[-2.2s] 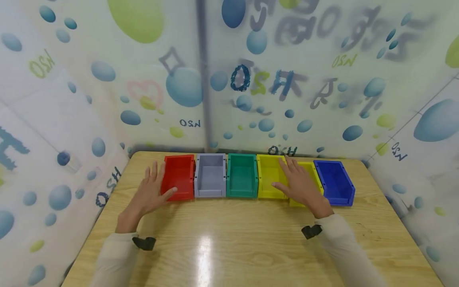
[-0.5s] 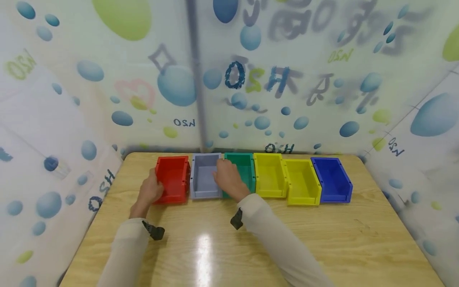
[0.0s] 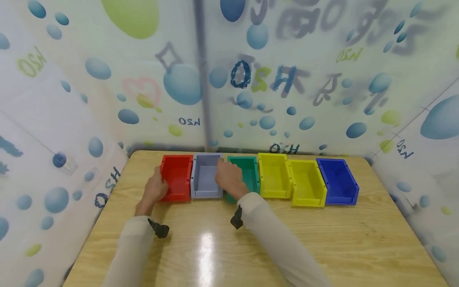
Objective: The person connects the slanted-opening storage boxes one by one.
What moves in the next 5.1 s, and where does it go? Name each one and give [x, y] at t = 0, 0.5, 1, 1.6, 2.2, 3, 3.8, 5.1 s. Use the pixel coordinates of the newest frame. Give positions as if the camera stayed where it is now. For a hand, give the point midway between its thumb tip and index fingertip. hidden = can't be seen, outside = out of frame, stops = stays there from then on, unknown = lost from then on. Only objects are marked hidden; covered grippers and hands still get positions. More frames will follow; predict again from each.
right hand: [216, 168] [217, 164] [216, 159] [214, 160] [215, 160] [217, 164] [216, 164] [191, 159]

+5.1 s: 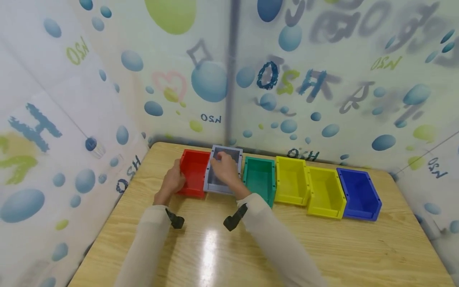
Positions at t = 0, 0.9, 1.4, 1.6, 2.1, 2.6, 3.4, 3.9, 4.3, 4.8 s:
right hand: [210, 156] [207, 157] [207, 159] [207, 159] [207, 162] [207, 163] [207, 163] [208, 163] [208, 164] [213, 170]

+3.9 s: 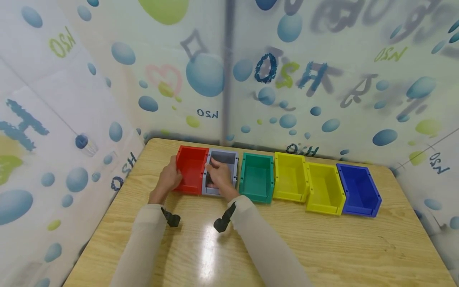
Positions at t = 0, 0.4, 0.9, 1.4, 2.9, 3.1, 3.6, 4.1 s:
right hand: [205, 160] [205, 161] [210, 167] [265, 165] [268, 158] [268, 157] [266, 157] [265, 153]

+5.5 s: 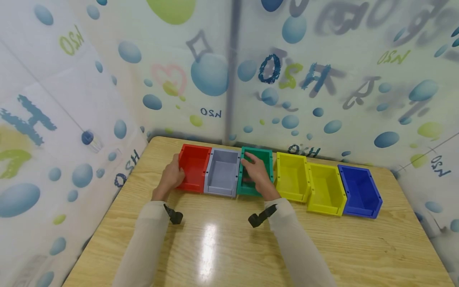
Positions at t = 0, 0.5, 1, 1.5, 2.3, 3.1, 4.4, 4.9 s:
right hand: [240, 155] [239, 156] [239, 156] [239, 157] [239, 160] [239, 163] [303, 173] [301, 174]

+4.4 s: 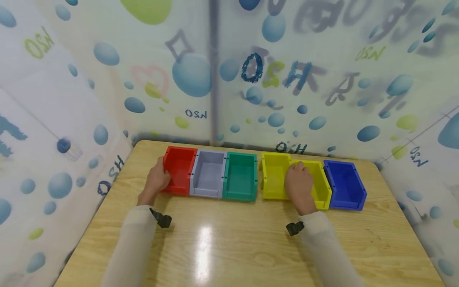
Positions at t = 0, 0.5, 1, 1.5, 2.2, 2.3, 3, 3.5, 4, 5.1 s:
right hand: [290, 170] [288, 172] [286, 175] [281, 168] [286, 160] [286, 160] [286, 161] [282, 156] [261, 157] [257, 164]

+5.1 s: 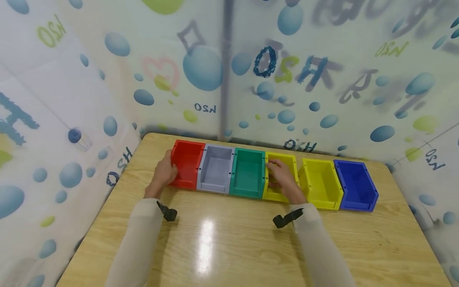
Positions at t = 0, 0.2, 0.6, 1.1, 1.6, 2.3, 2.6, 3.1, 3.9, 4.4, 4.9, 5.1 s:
right hand: [265, 161] [265, 162] [265, 162] [288, 156] [302, 173] [306, 163] [303, 161] [301, 161] [300, 163] stops

